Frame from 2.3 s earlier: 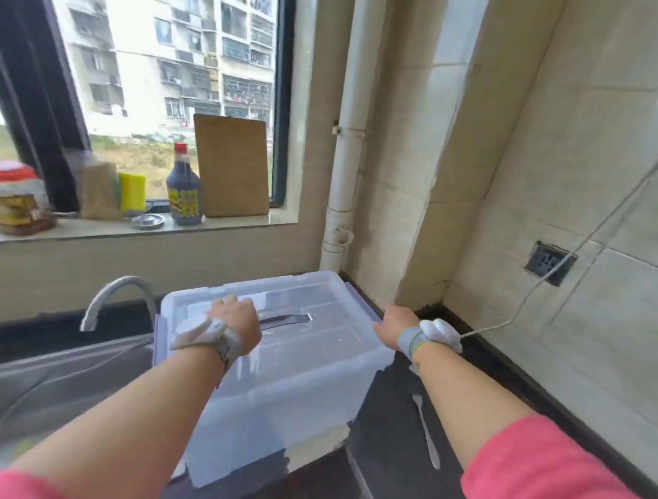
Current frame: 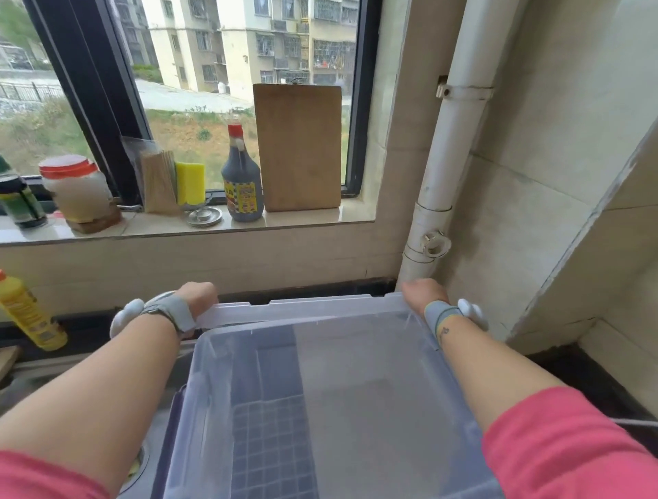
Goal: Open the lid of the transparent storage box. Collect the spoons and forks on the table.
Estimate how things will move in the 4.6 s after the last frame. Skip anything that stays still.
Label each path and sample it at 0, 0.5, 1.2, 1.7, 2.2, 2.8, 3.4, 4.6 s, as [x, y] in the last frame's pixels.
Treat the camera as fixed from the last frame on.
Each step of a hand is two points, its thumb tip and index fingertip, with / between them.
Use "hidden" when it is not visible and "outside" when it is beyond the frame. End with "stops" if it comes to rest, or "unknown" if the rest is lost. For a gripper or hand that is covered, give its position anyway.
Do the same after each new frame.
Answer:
transparent box lid with handle: [308, 309] [332, 307] hidden hidden hidden hidden hidden hidden
small white spoon: hidden hidden [602, 414] [615, 440] [593, 429] [557, 390] [611, 434] outside
left hand: [206, 308]/[206, 314] [278, 278]/[273, 280] [544, 349]/[538, 348] [543, 385]/[540, 393] [607, 428]/[590, 468] [545, 407]/[579, 428] [625, 436]/[640, 490] outside
right hand: [408, 285]/[410, 295] [446, 300]/[446, 309] [632, 421]/[637, 445] [611, 469]/[598, 470] [592, 478]/[593, 493] outside outside outside

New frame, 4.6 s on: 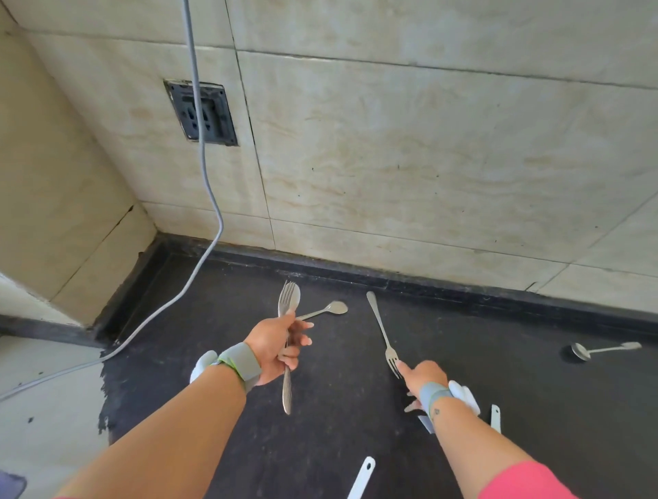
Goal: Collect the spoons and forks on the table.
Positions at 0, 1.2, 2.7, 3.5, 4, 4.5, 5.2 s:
small white spoon: [292, 300] [252, 328] [263, 372] [225, 448] [211, 437] hidden hidden
metal fork: [286, 345] [251, 379] [257, 408] [239, 477] [239, 453] hidden hidden
metal fork: [385, 335] [238, 362] [244, 437] outside outside hidden hidden
small metal spoon with flat handle: [322, 311] [304, 319] [299, 399] [245, 454] hidden hidden hidden
large white plastic spoon: [361, 480] [361, 480] [361, 480] [347, 497] [364, 379] [352, 388] [388, 388]
white Chinese soup spoon: [496, 420] [496, 420] [496, 420] [496, 420] [496, 420] [496, 420] [464, 431]
left hand: [292, 311]/[307, 331] [254, 347]/[250, 363] [282, 396]/[297, 420] [244, 469]/[239, 494] [239, 432]/[238, 468] [377, 467]/[366, 482] [467, 421]/[476, 456]
right hand: [394, 365]/[414, 384] [312, 293]/[300, 308] [307, 358]/[317, 371] [378, 480]/[359, 454] outside outside [500, 475]/[521, 472]

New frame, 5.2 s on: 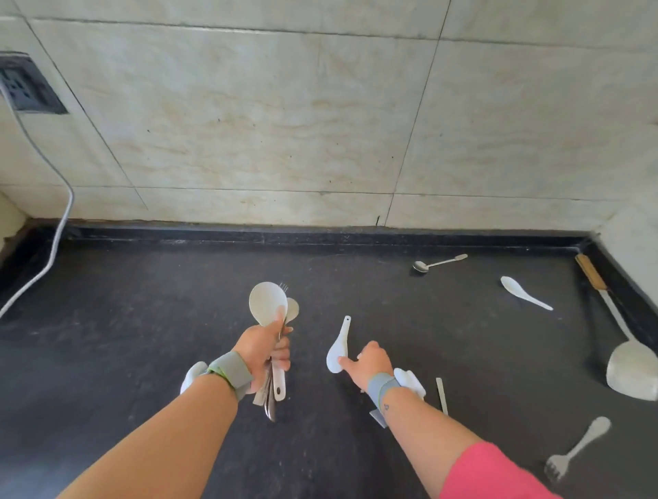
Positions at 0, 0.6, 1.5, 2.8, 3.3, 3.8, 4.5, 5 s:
large white plastic spoon: [271, 324] [259, 310] [378, 349] [471, 350] [525, 368] [527, 352] [470, 300] [418, 263]
white Chinese soup spoon: [338, 347] [339, 305] [403, 356] [480, 356] hidden hidden hidden hidden
long metal spoon: [442, 396] [442, 396] [442, 396] [478, 370] [510, 376] hidden hidden hidden
metal fork: [577, 450] [577, 450] [577, 450] [577, 450] [577, 450] [565, 459] [523, 315] [438, 279]
left hand: [285, 311]/[289, 335] [278, 306]/[279, 325] [398, 341]/[386, 375] [490, 367]/[473, 391] [534, 389]/[520, 395] [520, 371]/[525, 378] [474, 304]/[476, 320] [425, 266]/[436, 279]
right hand: [335, 359]/[360, 357] [352, 332]/[354, 324] [433, 345]/[438, 353] [529, 377]/[544, 382] [577, 384]/[587, 390] [625, 451]/[593, 409] [533, 344]/[520, 344] [443, 312]/[445, 320]

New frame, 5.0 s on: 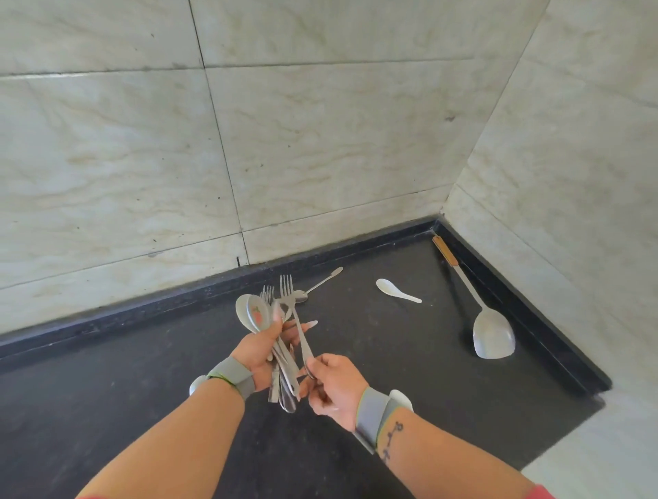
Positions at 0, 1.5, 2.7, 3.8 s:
large white plastic spoon: [259, 327] [239, 298] [305, 277] outside
metal fork: [298, 324] [257, 304] [331, 284] hidden
slim metal teaspoon: [317, 285] [281, 284] [323, 295] hidden
small white soup spoon: [396, 290] [396, 290] [392, 288] outside
left hand: [283, 314]/[297, 325] [253, 278]/[273, 299] [337, 286]/[337, 283] outside
right hand: [309, 362]/[309, 376] [311, 295]/[312, 306] [413, 292]/[412, 305] outside

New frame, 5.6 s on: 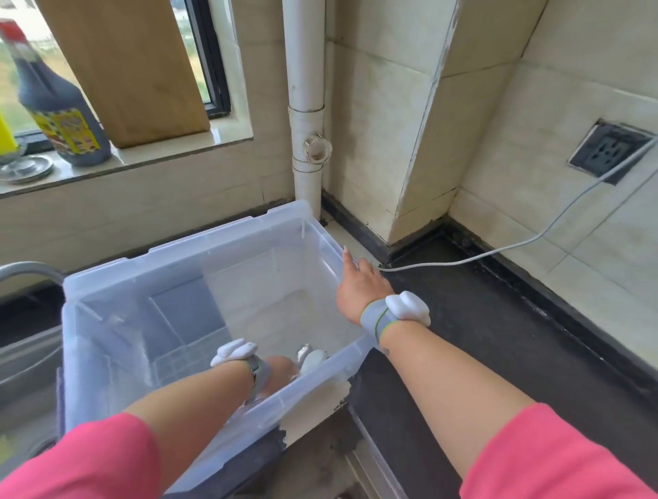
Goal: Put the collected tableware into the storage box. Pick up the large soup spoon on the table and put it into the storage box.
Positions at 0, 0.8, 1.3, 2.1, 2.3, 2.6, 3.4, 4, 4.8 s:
large white plastic spoon: [311, 363] hidden hidden hidden hidden hidden hidden [301, 386] [301, 386]
large metal ladle with wooden handle: hidden hidden hidden hidden hidden hidden outside [176, 186] [233, 368]
left hand: [291, 372]/[288, 376] [621, 498]/[604, 466] outside outside outside outside outside [119, 388]/[98, 344] [78, 335]/[68, 288]
right hand: [346, 282]/[350, 244] outside unknown

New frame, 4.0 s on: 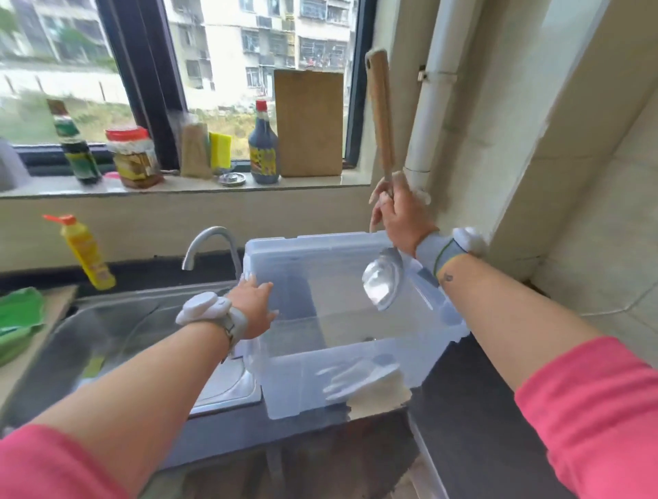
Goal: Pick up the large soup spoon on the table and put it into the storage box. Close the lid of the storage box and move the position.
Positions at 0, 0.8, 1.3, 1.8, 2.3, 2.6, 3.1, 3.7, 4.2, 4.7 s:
transparent storage box: [344, 321] [344, 321] [344, 321] [344, 321] [344, 321] [344, 321] [344, 321] [350, 341] [385, 360] outside
transparent box lid with handle: hidden hidden [321, 245] [330, 224] [352, 276] [350, 294] [348, 296] [349, 295] [401, 306] outside
large metal ladle with wooden handle: [387, 180] [331, 338] [354, 329] stops
left hand: [278, 309]/[269, 281] [252, 277]/[252, 249] [258, 231]/[238, 236] [263, 230]/[243, 235] [254, 279]/[250, 284] [250, 295]/[240, 299] [264, 286]/[237, 319] [253, 297]/[233, 302] [296, 273]/[271, 270] [548, 357]/[508, 338]
right hand: [383, 189]/[375, 196] [339, 339]/[337, 345] [382, 218]/[391, 216] [405, 220]/[413, 220] [455, 290]/[453, 277] [452, 297]/[456, 300] [428, 281]/[443, 300] [433, 277]/[449, 282] [519, 321]/[539, 331] outside

